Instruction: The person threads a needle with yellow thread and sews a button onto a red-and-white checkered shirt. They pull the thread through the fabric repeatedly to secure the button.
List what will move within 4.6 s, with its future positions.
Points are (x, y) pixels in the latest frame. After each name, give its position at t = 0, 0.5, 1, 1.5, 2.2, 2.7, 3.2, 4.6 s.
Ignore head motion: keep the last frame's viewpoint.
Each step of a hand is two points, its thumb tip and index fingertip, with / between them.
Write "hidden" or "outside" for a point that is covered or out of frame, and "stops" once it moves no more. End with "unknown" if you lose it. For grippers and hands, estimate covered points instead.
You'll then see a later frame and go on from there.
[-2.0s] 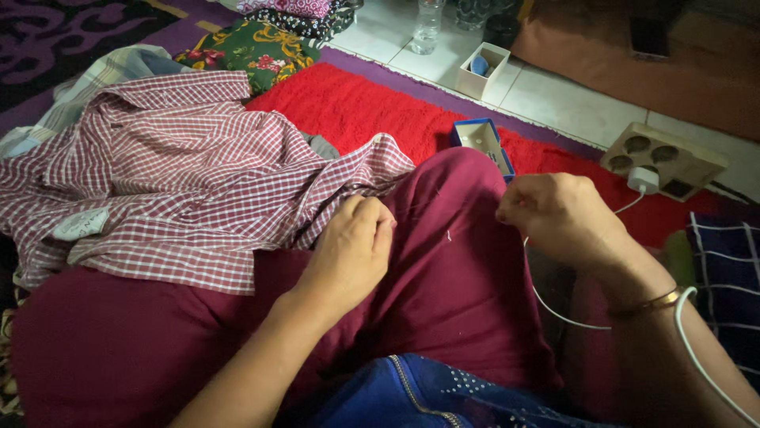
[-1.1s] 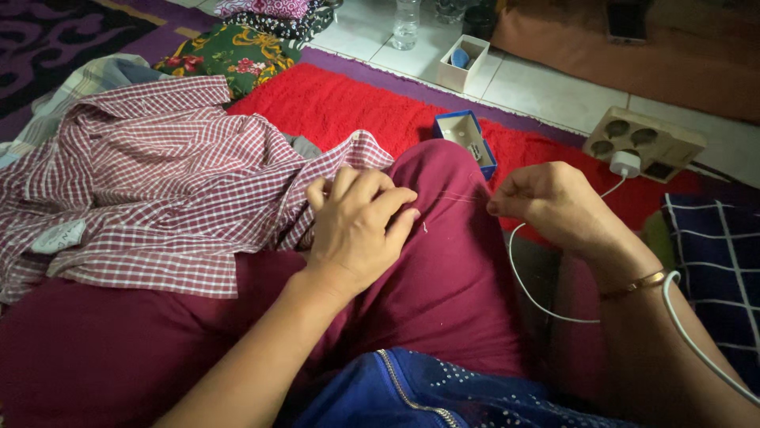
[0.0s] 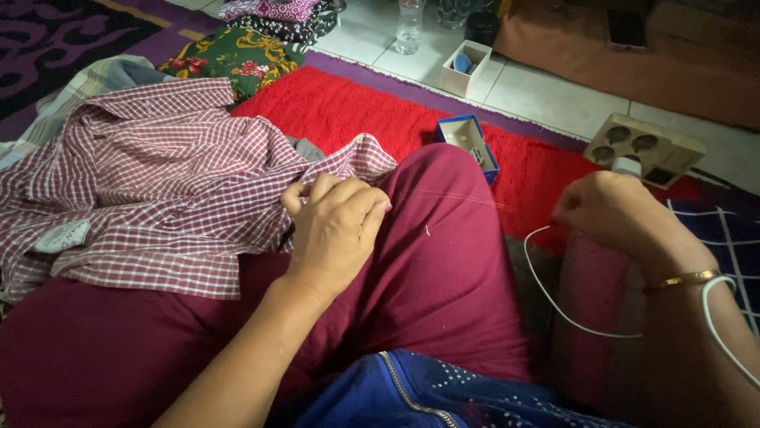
yellow thread: (463, 199) (438, 197) (420, 197) (395, 199) (457, 207) (418, 206) (409, 212) (401, 229)
left hand: (384, 204)/(380, 206) (395, 209)/(392, 196) (375, 204)/(375, 204) (340, 202)/(339, 202) (390, 213)/(388, 212) (384, 209)/(381, 208) (380, 208)/(378, 206) (390, 219)/(396, 224)
right hand: (558, 215)/(561, 211) (482, 199)/(484, 177) (466, 200)/(468, 193) (451, 210)/(456, 199) (539, 218)/(546, 216) (477, 204)/(477, 176) (439, 215)/(443, 209) (417, 230)/(411, 230)

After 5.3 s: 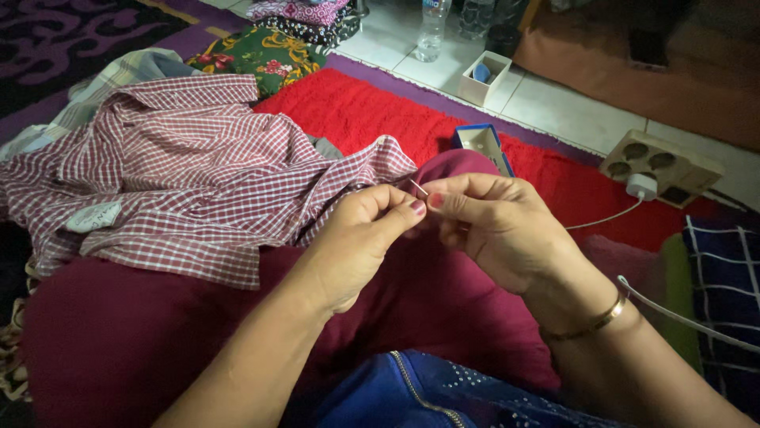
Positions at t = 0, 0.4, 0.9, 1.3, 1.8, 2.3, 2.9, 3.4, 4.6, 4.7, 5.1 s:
yellow thread: (425, 207) (419, 198) (431, 233) (388, 215) (382, 188) (428, 231) (413, 231) (443, 230) (377, 114) (386, 125) (428, 150)
sewing needle: (419, 188) (417, 174) (446, 142) (374, 189) (379, 167) (352, 153) (349, 139) hidden (538, 70) (536, 74) (528, 89)
left hand: (419, 206)/(425, 217) (417, 212)/(418, 223) (371, 208)/(381, 215) (381, 211)/(384, 218) (337, 179)/(343, 186) (336, 150)/(339, 162) (340, 159)/(344, 174) (346, 160)/(349, 176) (138, 166)/(125, 149) (140, 170)/(129, 158) (152, 186)/(157, 179)
right hand: (442, 195)/(431, 194) (439, 182)/(429, 182) (450, 149)/(439, 150) (395, 188)/(380, 189) (387, 156)/(382, 158) (379, 148)/(370, 148) (362, 149)/(356, 151) (376, 155)/(368, 155) (547, 76)/(540, 71) (540, 94)/(536, 89) (522, 96)/(522, 101)

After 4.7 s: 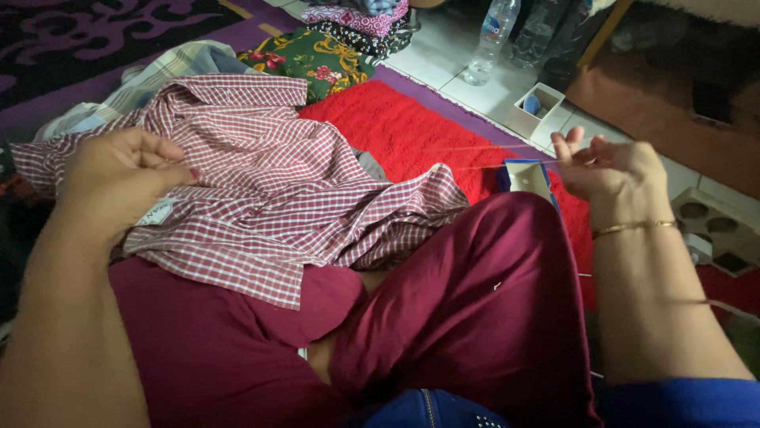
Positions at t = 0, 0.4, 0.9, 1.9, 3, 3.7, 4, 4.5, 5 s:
yellow thread: (445, 158) (487, 191) (441, 169) (407, 198) (494, 178) (424, 223) (425, 221) (422, 227) (410, 229)
sewing needle: (609, 123) (600, 140) (444, 153) (391, 156) hidden hidden hidden hidden hidden
left hand: (190, 176)/(181, 162) (198, 192)/(203, 184) (419, 173)/(423, 157) (399, 169)/(402, 173) (430, 210)/(431, 215) (437, 199)/(436, 207) (425, 206)/(425, 214) (427, 210)/(432, 217) (409, 215)/(410, 221)
right hand: (607, 143)/(604, 138) (592, 146)/(593, 151) (466, 164)/(459, 173) (436, 185)/(436, 182) (578, 88)/(569, 103) (468, 193)/(460, 192) (540, 150)/(538, 152) (474, 204)/(455, 189) (539, 139)/(537, 138)

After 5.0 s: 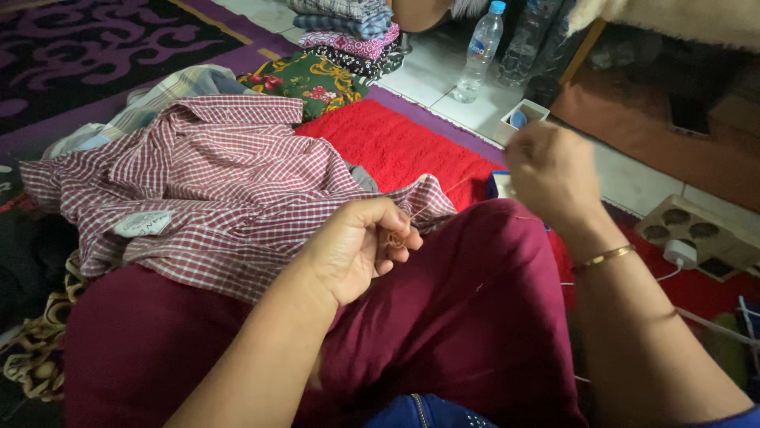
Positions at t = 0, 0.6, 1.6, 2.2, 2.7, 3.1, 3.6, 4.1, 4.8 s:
yellow thread: (399, 237) (406, 239) (469, 212) (427, 224) (436, 231) (550, 234) (541, 261) (512, 263) (509, 260)
left hand: (397, 222)/(398, 228) (404, 221)/(406, 228) (392, 234)/(393, 242) (394, 235)/(396, 245) (398, 211)/(400, 232) (528, 183)/(522, 190) (542, 219)/(537, 211) (519, 196)/(516, 201) (560, 128)/(552, 128)
right hand: (517, 152)/(516, 151) (429, 221)/(419, 220) (582, 175)/(585, 175) (451, 193)/(448, 192) (487, 228)/(484, 227) (623, 222)/(614, 222) (624, 269)/(618, 268) (595, 235)/(595, 222) (565, 121)/(561, 134)

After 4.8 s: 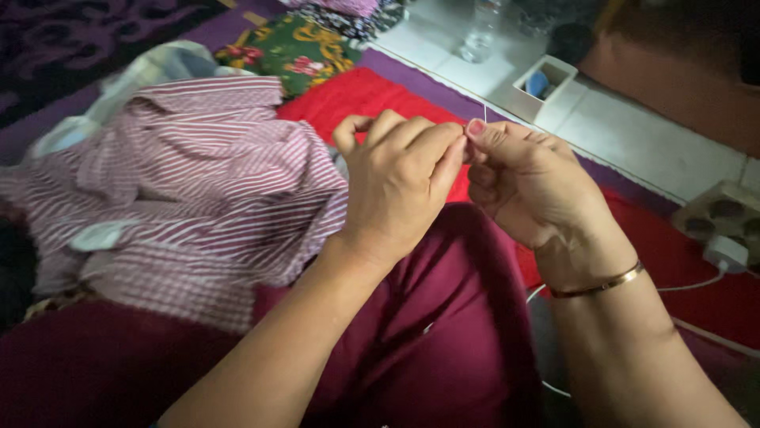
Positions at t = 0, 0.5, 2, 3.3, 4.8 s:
red-and-white checkered shirt: (196, 202) (196, 177) (230, 246) (230, 235) (233, 231)
yellow thread: (460, 275) (442, 280) (428, 235) (392, 267) (388, 276)
sewing needle: (484, 114) (342, 184) (247, 310) (142, 375) (146, 381)
left hand: (466, 142)/(457, 143) (243, 276)/(229, 259) outside outside (136, 403)/(133, 390)
right hand: (483, 128)/(480, 143) (343, 192)/(327, 160) (265, 316)/(258, 311) (144, 380)/(139, 359) (150, 384)/(148, 370)

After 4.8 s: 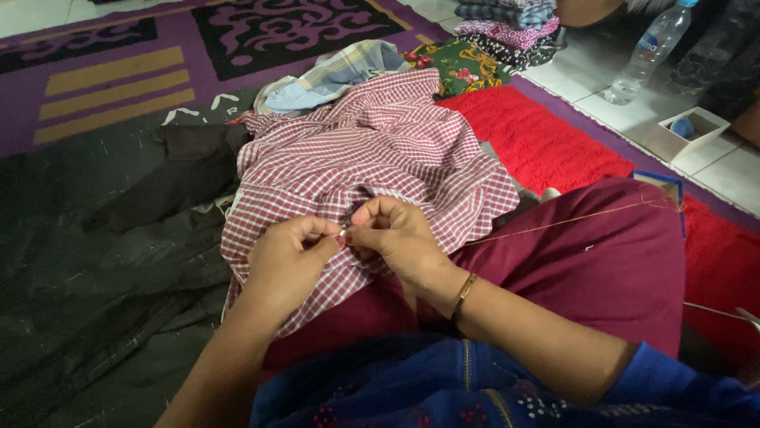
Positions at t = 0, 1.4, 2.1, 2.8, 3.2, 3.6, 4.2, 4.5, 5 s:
red-and-white checkered shirt: (362, 184) (358, 186) (367, 172) (358, 161) (371, 146) (385, 151) stops
yellow thread: (570, 219) (614, 212) (622, 214) (629, 207) (648, 204) (637, 206) (632, 211) stops
sewing needle: (349, 229) hidden (364, 202) hidden hidden hidden hidden hidden hidden
small white button: (342, 234) (341, 231) (352, 219) (400, 196) (440, 176) (441, 182) (446, 180) (445, 181) (441, 184)
left hand: (337, 242)/(333, 235) (340, 236)/(339, 230) (345, 229)/(345, 220) (392, 201)/(395, 197) (436, 181)/(443, 172) (441, 189)/(447, 177) (445, 185)/(451, 176) (444, 187)/(449, 178) (442, 191)/(446, 180)
right hand: (351, 233)/(353, 223) (452, 156)/(433, 143) (371, 205)/(366, 205) (427, 197)/(415, 197) (456, 188)/(446, 184) (452, 191)/(445, 190) stops

